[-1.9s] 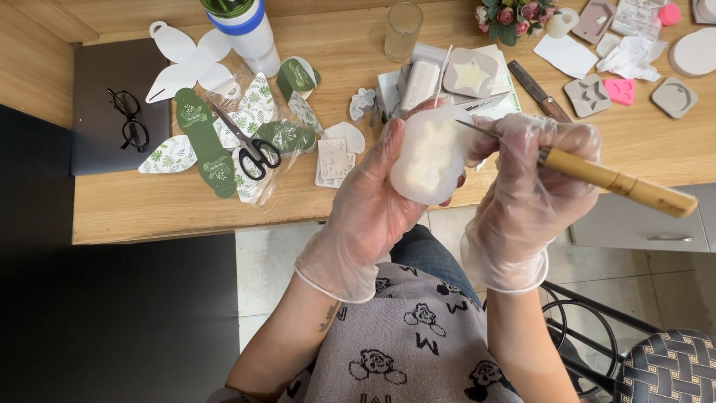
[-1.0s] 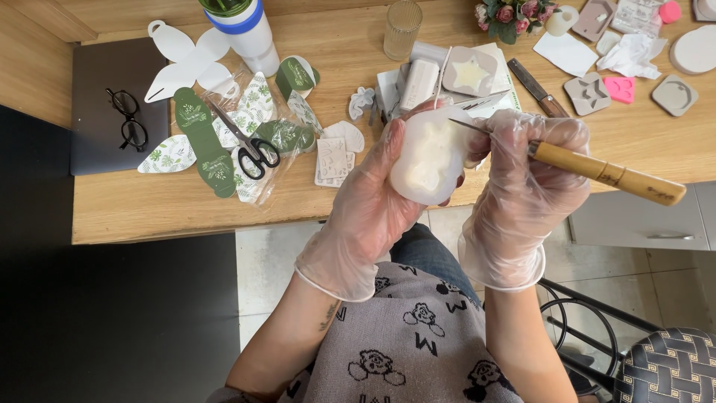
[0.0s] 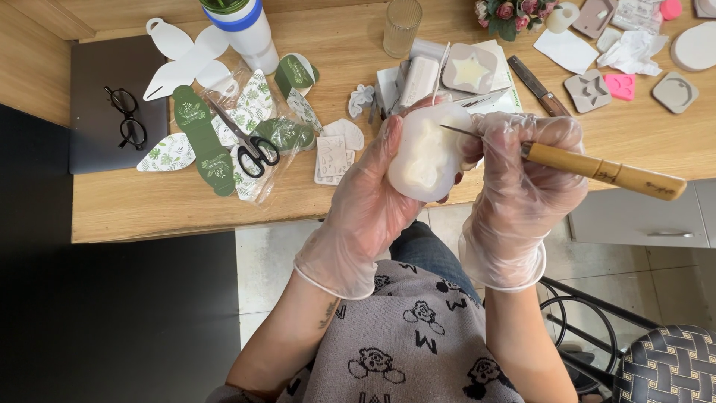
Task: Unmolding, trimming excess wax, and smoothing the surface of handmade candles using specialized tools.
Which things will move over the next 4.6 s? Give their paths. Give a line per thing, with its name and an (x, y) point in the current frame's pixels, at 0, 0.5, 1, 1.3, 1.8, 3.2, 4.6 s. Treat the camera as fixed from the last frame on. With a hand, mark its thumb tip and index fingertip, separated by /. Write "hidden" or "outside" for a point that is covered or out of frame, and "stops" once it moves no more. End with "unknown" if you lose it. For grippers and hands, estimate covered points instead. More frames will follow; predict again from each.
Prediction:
translucent white silicone candle mold with wick: (428, 152) (428, 152) (428, 152) (429, 150) (430, 149) (431, 139) (444, 149)
wooden-handled needle carving tool: (563, 159) (565, 156) (569, 157) (572, 159) (573, 158) (589, 149) (578, 156)
left hand: (392, 123)/(436, 103) (394, 124)/(437, 103) (397, 125)/(433, 105) (397, 123)/(430, 101) (402, 126)/(430, 97) (428, 162)/(419, 83) (443, 187)/(435, 99)
right hand: (496, 126)/(517, 150) (501, 118)/(521, 146) (505, 117)/(523, 145) (508, 118)/(525, 144) (508, 118)/(525, 143) (531, 110)/(544, 131) (509, 122)/(530, 142)

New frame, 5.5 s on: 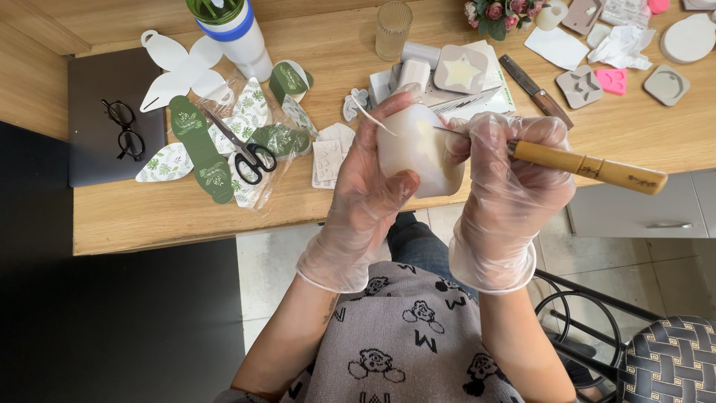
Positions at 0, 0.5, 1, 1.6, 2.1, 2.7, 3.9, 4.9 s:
translucent white silicone candle mold with wick: (420, 150) (418, 150) (415, 150) (412, 149) (408, 148) (406, 144) stops
left hand: (421, 185)/(408, 100) (419, 185)/(404, 99) (412, 183)/(403, 96) (411, 183)/(399, 96) (404, 182)/(396, 93) (408, 181)/(393, 91) (396, 171)/(383, 88) (395, 169)/(386, 88)

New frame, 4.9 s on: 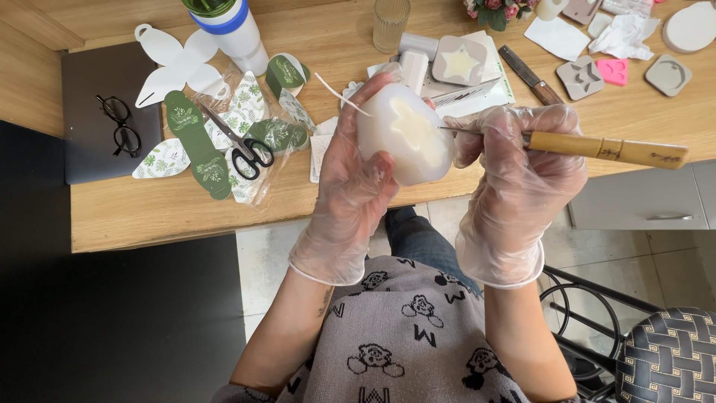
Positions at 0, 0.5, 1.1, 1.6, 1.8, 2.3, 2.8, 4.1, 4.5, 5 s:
translucent white silicone candle mold with wick: (405, 133) (405, 132) (401, 129) (399, 127) (397, 126) (395, 124) (395, 125) (392, 123) stops
wooden-handled needle carving tool: (563, 143) (568, 144) (569, 144) (570, 145) (569, 146) (571, 148) (570, 152) (565, 154) (565, 155) (560, 159)
left hand: (395, 163)/(385, 80) (395, 163)/(386, 73) (393, 165)/(382, 70) (391, 162)/(379, 69) (388, 161)/(377, 68) (388, 158)/(373, 66) (392, 164)/(372, 65) (395, 164)/(370, 68) stops
right hand: (497, 122)/(516, 141) (499, 119)/(516, 140) (501, 119)/(520, 142) (499, 118)/(517, 145) (500, 120)/(518, 146) (500, 121)/(518, 148) (496, 124)/(515, 152) (491, 131)/(510, 155) (489, 134)/(509, 161) (484, 135)/(508, 164)

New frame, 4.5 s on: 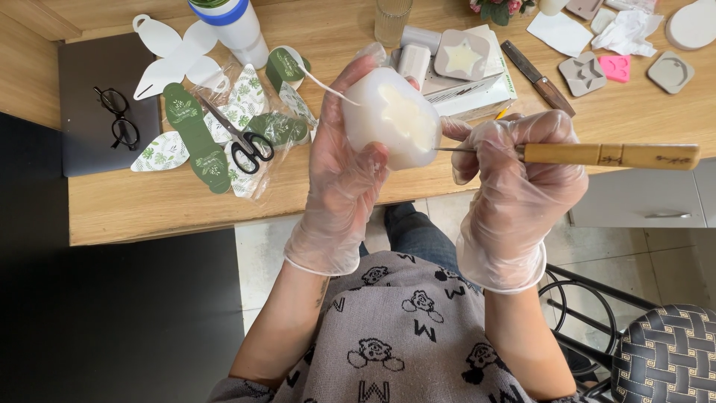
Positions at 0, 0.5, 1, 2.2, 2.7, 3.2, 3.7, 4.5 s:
translucent white silicone candle mold with wick: (392, 119) (390, 119) (392, 121) (404, 161) stops
wooden-handled needle carving tool: (567, 153) (562, 157) (559, 156) (525, 154) (519, 155) (527, 149) stops
left hand: (391, 158)/(366, 63) (391, 161)/(367, 65) (395, 163)/(374, 65) (395, 114)/(426, 133) (398, 115)/(426, 139) (400, 117)/(430, 137) (400, 114)/(429, 133) (398, 117)/(426, 132)
right hand: (491, 132)/(511, 158) (486, 133)/(510, 162) (477, 132)/(502, 163) (444, 150)/(469, 160) (440, 151)/(463, 160) (446, 140)/(469, 154) (450, 134)/(476, 153) (455, 137)/(475, 154)

